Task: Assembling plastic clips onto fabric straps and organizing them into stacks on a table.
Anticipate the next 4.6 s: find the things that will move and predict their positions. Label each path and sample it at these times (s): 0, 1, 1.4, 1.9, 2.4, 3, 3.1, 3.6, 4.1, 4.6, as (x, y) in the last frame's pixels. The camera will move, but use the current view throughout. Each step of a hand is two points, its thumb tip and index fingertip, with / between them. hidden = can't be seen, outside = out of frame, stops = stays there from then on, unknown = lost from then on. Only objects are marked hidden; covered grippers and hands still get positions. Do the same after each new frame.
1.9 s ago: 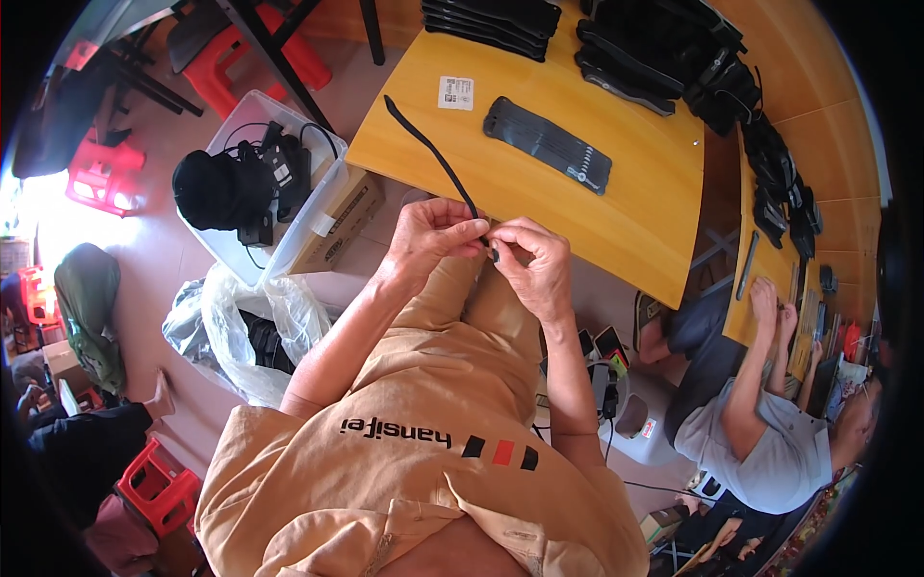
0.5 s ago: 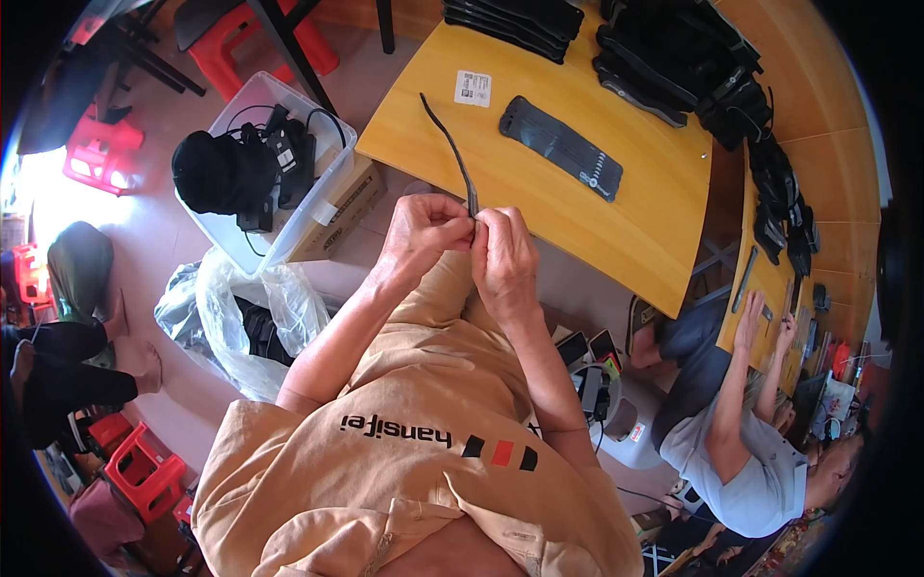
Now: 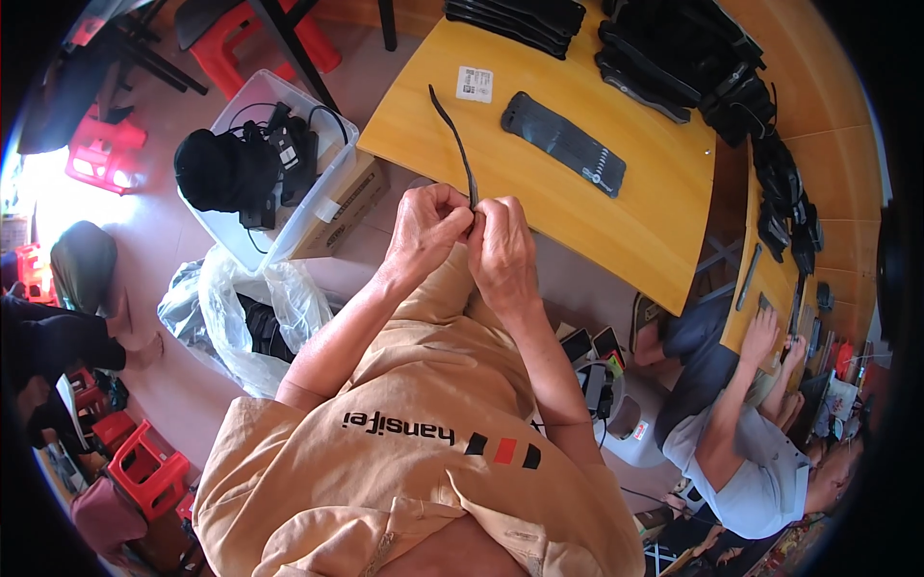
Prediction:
dark gray strap with white logo: (468, 166) (460, 159) (466, 155) (483, 144) (446, 159) (455, 154) (465, 148) (476, 141) (466, 148) (451, 155)
dark gray strap with white logo: (468, 166) (460, 159) (467, 155) (483, 144) (447, 159) (455, 154) (465, 148) (477, 141) (466, 148) (451, 155)
left hand: (466, 208)/(466, 216) (471, 205)/(464, 224) (470, 209)/(466, 225) (465, 210)/(456, 213) (460, 211)/(447, 218) (459, 211)/(448, 219) (461, 211)/(448, 218) (453, 208)/(451, 223) (468, 201)/(456, 217) (459, 204)/(449, 223)
right hand: (483, 214)/(481, 207) (490, 205)/(490, 195) (487, 208)/(484, 199) (474, 211)/(478, 199) (479, 201)/(479, 195) (474, 201)/(473, 195) (473, 201)/(472, 197) (468, 197)/(471, 197) (477, 199)/(475, 199) (471, 213)/(479, 211)

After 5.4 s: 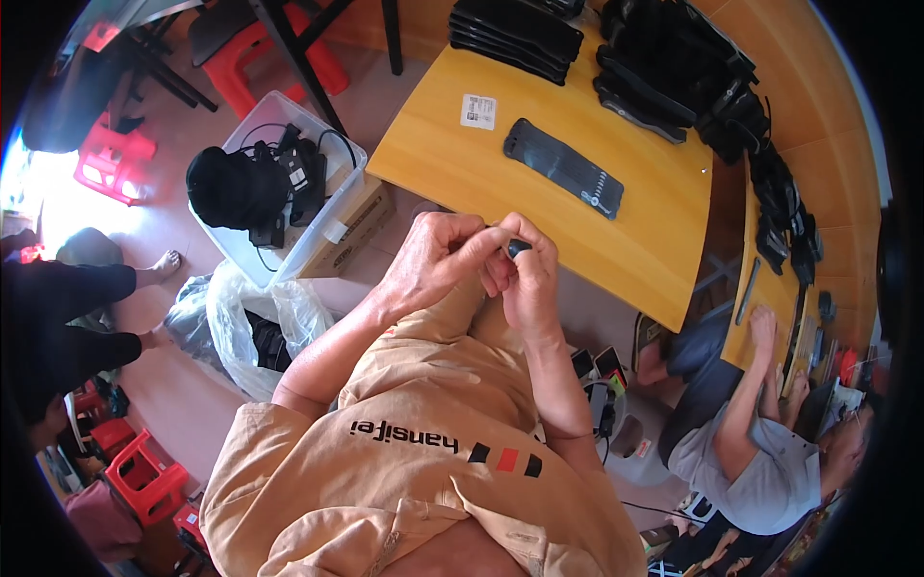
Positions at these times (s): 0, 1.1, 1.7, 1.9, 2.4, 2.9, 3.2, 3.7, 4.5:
dark gray strap with white logo: hidden (636, 260) (538, 315) (549, 296) (531, 288) (540, 290) (539, 252) (557, 187) (557, 186)
dark gray strap with white logo: hidden (284, 154) (373, 59) (424, 118) (444, 138) stops
left hand: (506, 230)/(489, 265) (186, 178)/(182, 202) (329, 95)/(353, 114) (386, 151)/(408, 164) (393, 182)/(423, 206) (543, 303)/(540, 279) (486, 244)/(481, 245) (505, 158)/(495, 155) (502, 154)/(491, 152)
right hand: (511, 234)/(505, 255) (681, 277)/(665, 276) (576, 314)/(585, 320) (568, 307)/(575, 306) (571, 308)/(569, 298) (556, 300)/(559, 279) (592, 275)/(592, 268) (607, 222)/(610, 220) (608, 221)/(612, 217)

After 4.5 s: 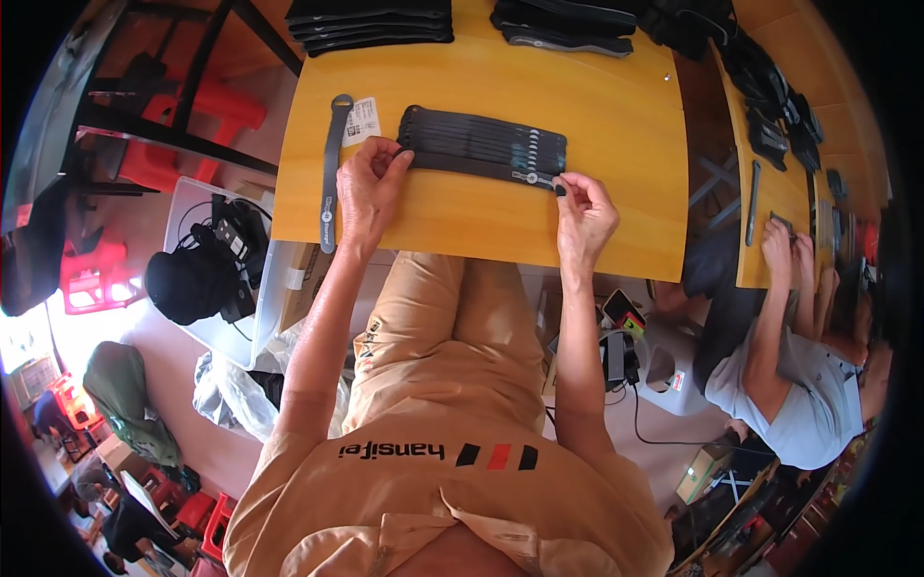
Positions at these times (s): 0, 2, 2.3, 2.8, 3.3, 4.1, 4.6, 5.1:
dark gray strap with white logo: (331, 170) (331, 170) (331, 170) (334, 159) (355, 236) (459, 230) (483, 189) (478, 175)
left hand: (408, 153)/(397, 154) (412, 149)/(397, 149) (413, 145)/(396, 142) (344, 144)/(318, 135) (362, 207)/(353, 200) (385, 213)/(391, 207) (404, 175)/(404, 171) (401, 160)/(396, 158)
right hand: (561, 181)/(564, 175) (559, 176)/(564, 174) (566, 176)/(570, 171) (578, 171)/(583, 163) (461, 250)/(470, 200) (539, 235)/(538, 232) (568, 204)/(566, 198) (565, 190)/(567, 184)

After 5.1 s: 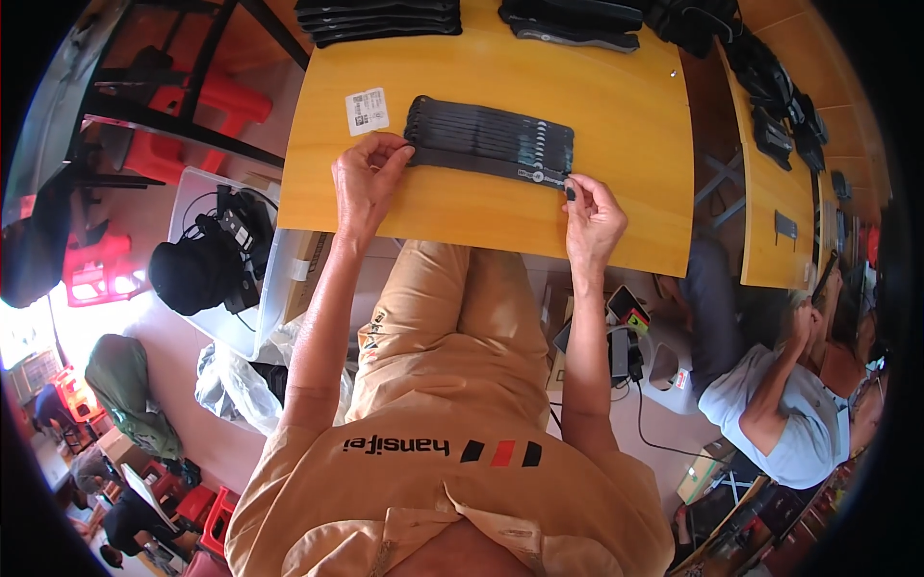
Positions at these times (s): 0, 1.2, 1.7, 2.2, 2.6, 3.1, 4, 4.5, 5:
left hand: (408, 150)/(404, 148) (409, 144)/(404, 145) (410, 143)/(403, 145) (410, 143)/(403, 145) (410, 144)/(403, 146) (410, 138)/(398, 141) (483, 165)/(466, 99) unknown
right hand: (571, 182)/(573, 176) (570, 179)/(574, 175) (569, 179)/(574, 175) (569, 180)/(574, 175) (568, 179)/(574, 175) (573, 174)/(575, 170) (476, 156)/(504, 110) (507, 160)/(541, 118) (648, 157)/(642, 145)

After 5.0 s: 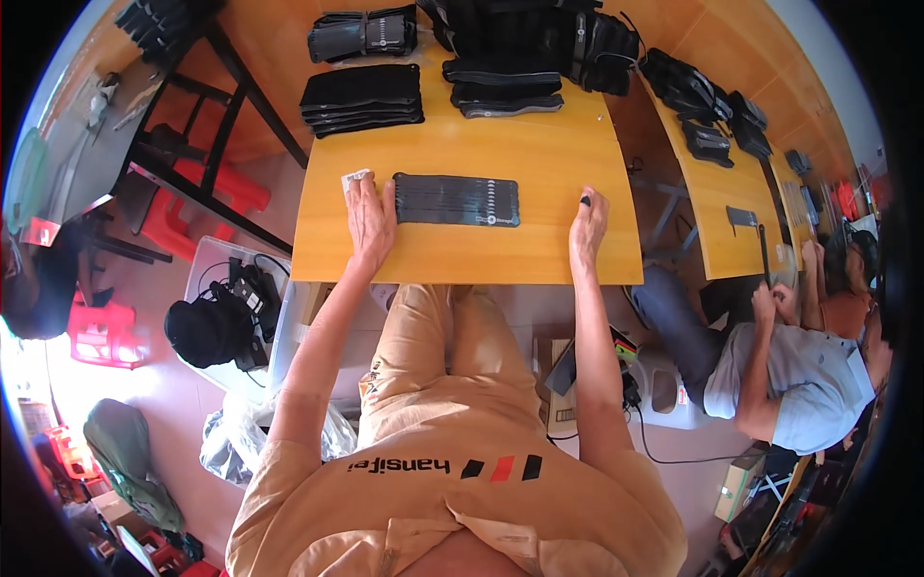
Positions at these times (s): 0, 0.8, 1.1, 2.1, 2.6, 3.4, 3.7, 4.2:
sheet of overlapping gray straps: (456, 201) (456, 201) (456, 201) (447, 249) (454, 267) (445, 291) (413, 218) (412, 181)
left hand: (398, 180)/(377, 168) (403, 165)/(388, 182) (507, 167)/(494, 176) (349, 239)/(351, 266) (357, 257)/(383, 263) (426, 286)/(430, 274) (375, 204)/(380, 203) (400, 200)/(400, 180)
right hand: (586, 192)/(582, 184) (566, 196)/(564, 196) (568, 197)/(565, 196) (516, 206)/(502, 218) (529, 223)/(508, 242) (474, 226)/(453, 225) (454, 247)/(442, 243) (461, 183)/(451, 169)

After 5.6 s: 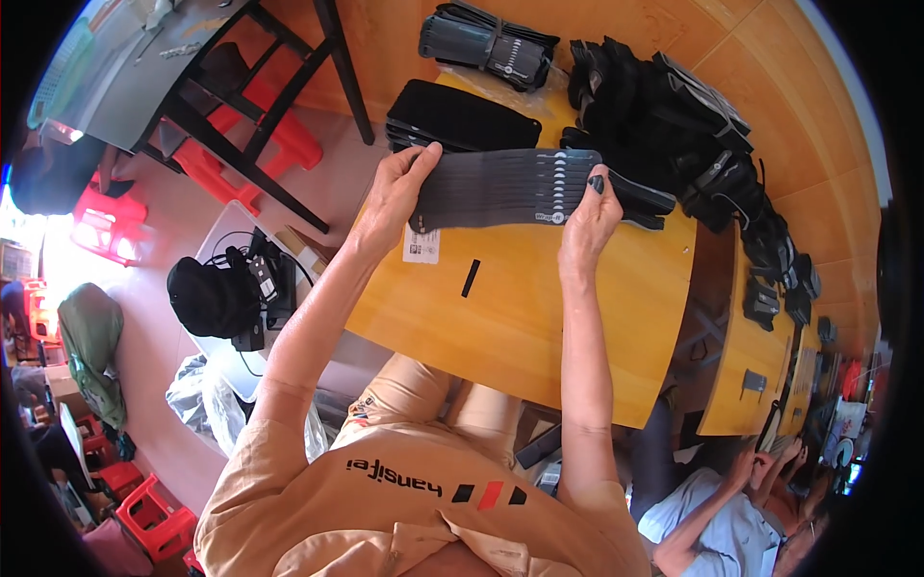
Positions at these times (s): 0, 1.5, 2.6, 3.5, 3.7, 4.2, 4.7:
sheet of overlapping gray straps: (504, 189) (505, 218) (475, 120) stops
pile of black straps: (632, 188) (632, 188) (632, 188) (632, 188) (608, 177) (623, 188) (625, 215)
left hand: (433, 147)/(442, 169) (427, 170)/(446, 193) (433, 75)/(409, 78) (411, 75)/(387, 84) (381, 100)/(373, 105) (591, 204)/(599, 152) (590, 214)/(627, 185)
right hand: (598, 168)/(571, 184) (603, 212)/(577, 208) (543, 121)/(548, 132) (594, 161)/(591, 157) (648, 194)/(651, 189) (642, 231)/(662, 218) (630, 274)/(651, 268)

